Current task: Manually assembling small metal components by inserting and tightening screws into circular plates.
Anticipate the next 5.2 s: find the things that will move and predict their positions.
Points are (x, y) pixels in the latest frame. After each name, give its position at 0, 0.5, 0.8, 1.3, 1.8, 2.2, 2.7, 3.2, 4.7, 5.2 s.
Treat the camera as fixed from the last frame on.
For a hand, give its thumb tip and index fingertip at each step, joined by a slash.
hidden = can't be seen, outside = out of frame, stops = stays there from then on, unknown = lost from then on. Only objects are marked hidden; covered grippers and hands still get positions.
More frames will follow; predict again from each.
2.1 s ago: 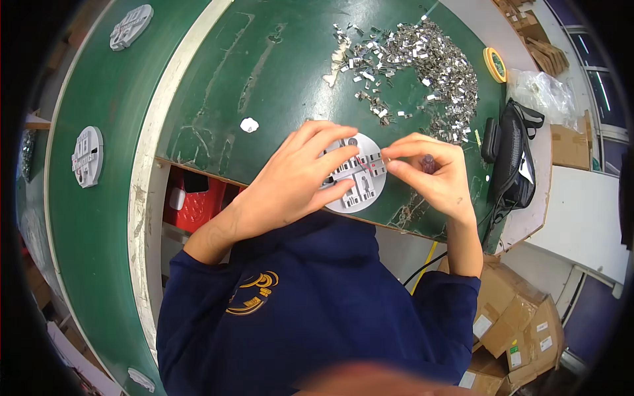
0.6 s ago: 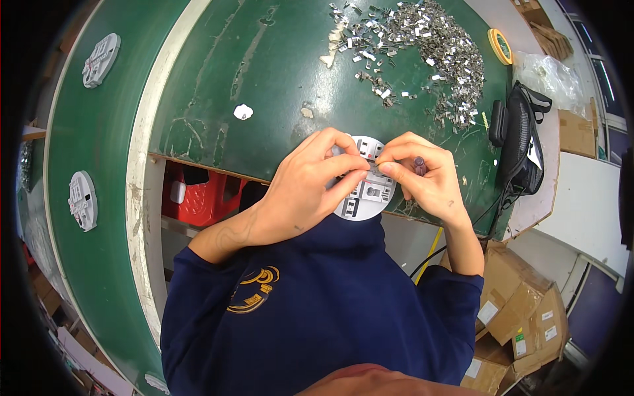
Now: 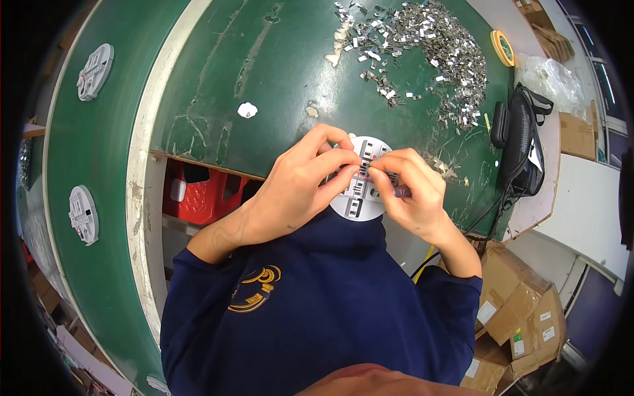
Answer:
round grey plastic plate: (361, 178) (357, 178) (357, 176) (361, 178) (360, 176) (359, 175) (365, 171) (363, 169) (359, 189) (348, 169)
small screwdriver with purple handle: (401, 190) (383, 201) (387, 196) (422, 162) (416, 165) (431, 157) (438, 151) (448, 142) (420, 197) (420, 175)
left hand: (348, 171)/(356, 161) (350, 174)/(353, 161) (350, 173)/(354, 162) (358, 224)/(365, 146) unknown
right hand: (371, 170)/(377, 164) (372, 173)/(372, 164) (370, 173)/(371, 164) (455, 123)/(437, 177) (449, 120)/(430, 180) (424, 109)/(419, 168) (490, 120)/(458, 145) (462, 111)/(433, 147) (468, 189)/(424, 205) (390, 178)/(399, 176)

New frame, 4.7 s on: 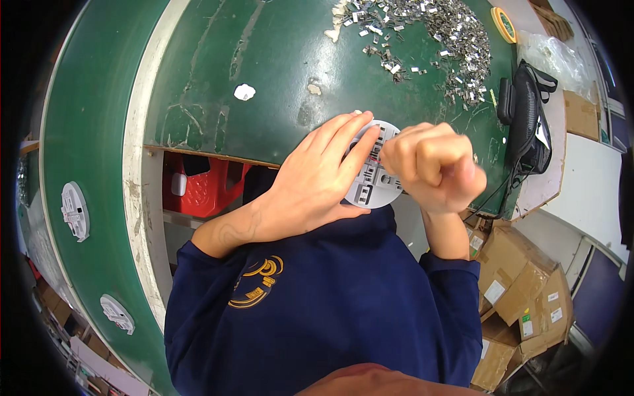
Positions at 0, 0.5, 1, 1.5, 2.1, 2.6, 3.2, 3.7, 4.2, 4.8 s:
round grey plastic plate: (369, 164) (356, 140) (356, 140) (382, 143) (342, 15) outside stops
round grey plastic plate: (75, 211) (75, 211) (81, 211) (261, 111) (295, 103) (293, 106) (380, 138) (402, 137) stops
small screwdriver with purple handle: (436, 166) (435, 142) (408, 132) hidden hidden (436, 40) (453, 86) (478, 134) (481, 151) (459, 152)
small metal clip: hidden hidden hidden hidden hidden hidden (413, 69) (445, 119) (480, 201) (459, 203)
left hand: (357, 206)/(373, 130) (279, 152)/(214, 74) (95, 208)/(73, 224) (271, 157)/(236, 75) (294, 153)/(276, 70) (290, 156)/(279, 73) (356, 180)/(385, 109) (432, 180)/(455, 119) (454, 213)/(489, 166) (450, 189)/(465, 177)
right hand: (488, 153)/(440, 177) (404, 145)/(411, 146) (376, 132)/(378, 132) (373, 194)/(378, 138) (334, 72)/outside (406, 38)/(407, 20) (426, 78)/(423, 74) (467, 138)/(444, 157) (488, 183)/(456, 200) (448, 190)/(411, 171)

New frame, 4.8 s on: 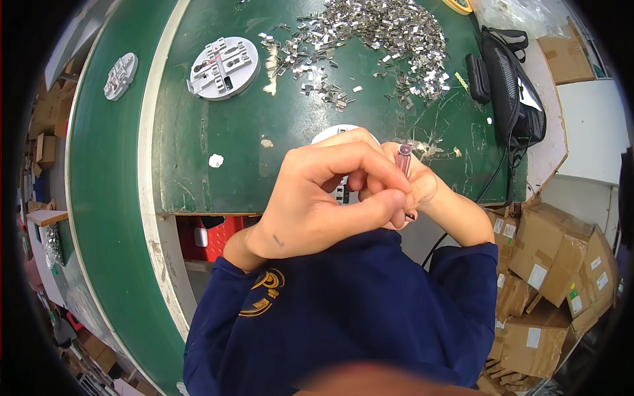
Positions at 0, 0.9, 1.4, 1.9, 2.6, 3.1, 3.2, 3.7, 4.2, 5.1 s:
round grey plastic plate: (347, 163) (347, 163) (350, 163) (356, 163) (363, 159) (368, 155) (370, 153) (371, 154) (364, 157) (263, 42)
small screwdriver with purple handle: (403, 161) (410, 141) (431, 150) (415, 163) (404, 171) (385, 178) (383, 176) (434, 89) (407, 104) (411, 85)
small metal clip: (410, 215) (351, 155) (367, 151) (365, 152) (364, 146) (366, 143) (367, 141) hidden hidden hidden
left hand: (392, 204)/(402, 189) (341, 167)/(339, 149) (338, 163)/(345, 148) (352, 161)/(355, 150) (352, 154)/(351, 143) (356, 149)/(356, 136) (356, 146)/(357, 134) (376, 197)/(363, 118) (369, 202)/(355, 122) (212, 73)/(167, 42)
right hand: (397, 204)/(358, 194) (355, 149)/(342, 149) (379, 152)/(374, 146) (379, 156)/(375, 150) (381, 152)/(376, 144) (386, 161)/(375, 146) (387, 160)/(378, 146) (419, 51)/(437, 110) (377, 73)/(392, 125) (376, 84)/(374, 87)

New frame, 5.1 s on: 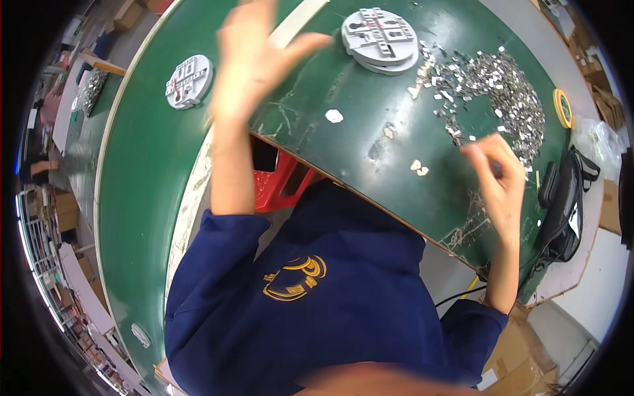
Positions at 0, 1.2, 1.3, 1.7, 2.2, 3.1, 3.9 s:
round grey plastic plate: (188, 81) (415, 177) (417, 178) (418, 185) (415, 186) stops
small screwdriver with purple handle: (494, 168) (482, 143) (484, 145) (477, 146) (485, 154) (493, 161) (477, 182)
small metal clip: hidden hidden hidden hidden hidden (478, 145) (433, 170)
left hand: (314, 46)/outside (397, 210)/(442, 163) (398, 210)/(440, 160) (393, 213)/(432, 160) (405, 176)/(420, 167) (409, 178)/(419, 173) (415, 174)/(423, 167)
right hand: (466, 147)/(463, 146) (465, 141)/(467, 132) (466, 142)/(467, 133) (461, 145)/(465, 136) (466, 148)/(466, 135) (485, 151)/(489, 144) (441, 174)/(436, 166)

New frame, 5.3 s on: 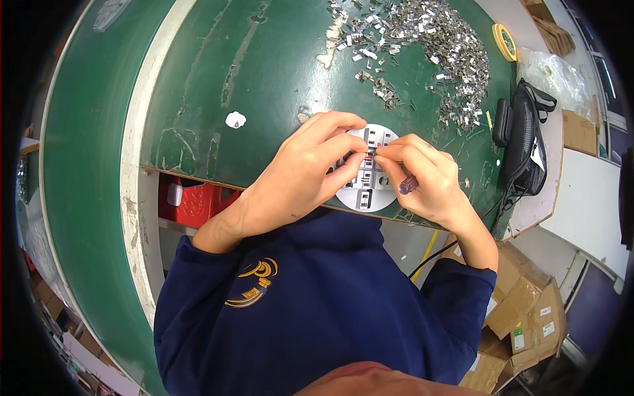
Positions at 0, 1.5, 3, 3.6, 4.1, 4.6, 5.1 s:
round grey plastic plate: (111, 13) (111, 13) (64, 103) outside (367, 175) (374, 168) (375, 171)
small screwdriver with purple handle: (408, 184) (428, 153) (565, 322) (513, 185) (435, 115) (456, 155) (437, 181)
small metal clip: hidden hidden hidden hidden hidden (407, 145) (384, 169)
left hand: (355, 161)/(360, 149) (359, 213)/(365, 128) unknown
right hand: (381, 159)/(382, 152) (454, 125)/(441, 175) (523, 373)/(485, 365) (457, 176)/(440, 179) (415, 105)/(417, 97) (411, 148)/(406, 137) (395, 175)/(395, 166)

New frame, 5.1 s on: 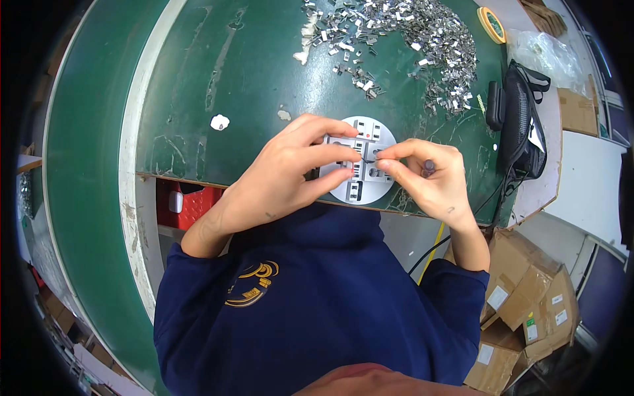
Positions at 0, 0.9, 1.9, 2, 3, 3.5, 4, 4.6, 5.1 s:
round grey plastic plate: (358, 160) (357, 167) (358, 167) (357, 167) (357, 168) (311, 136) (332, 154) outside outside
small screwdriver with purple handle: (428, 167) (433, 173) (391, 192) (391, 192) (430, 146) (466, 169) (395, 84) (411, 65) (460, 75)
left hand: (342, 173)/(356, 158) (356, 171)/(368, 157) (345, 165)/(349, 154) (346, 165)/(349, 154) (356, 214)/(354, 130) (315, 186)/(295, 98) (322, 198)/(323, 123) outside (137, 5)/(116, 1)
right hand: (383, 166)/(382, 156) (389, 166)/(387, 158) (374, 161)/(372, 155) (374, 161)/(371, 155) (427, 101)/(419, 162) (496, 153)/(469, 188) (370, 80)/(371, 71) (388, 62)/(390, 62) (419, 68)/(413, 62)

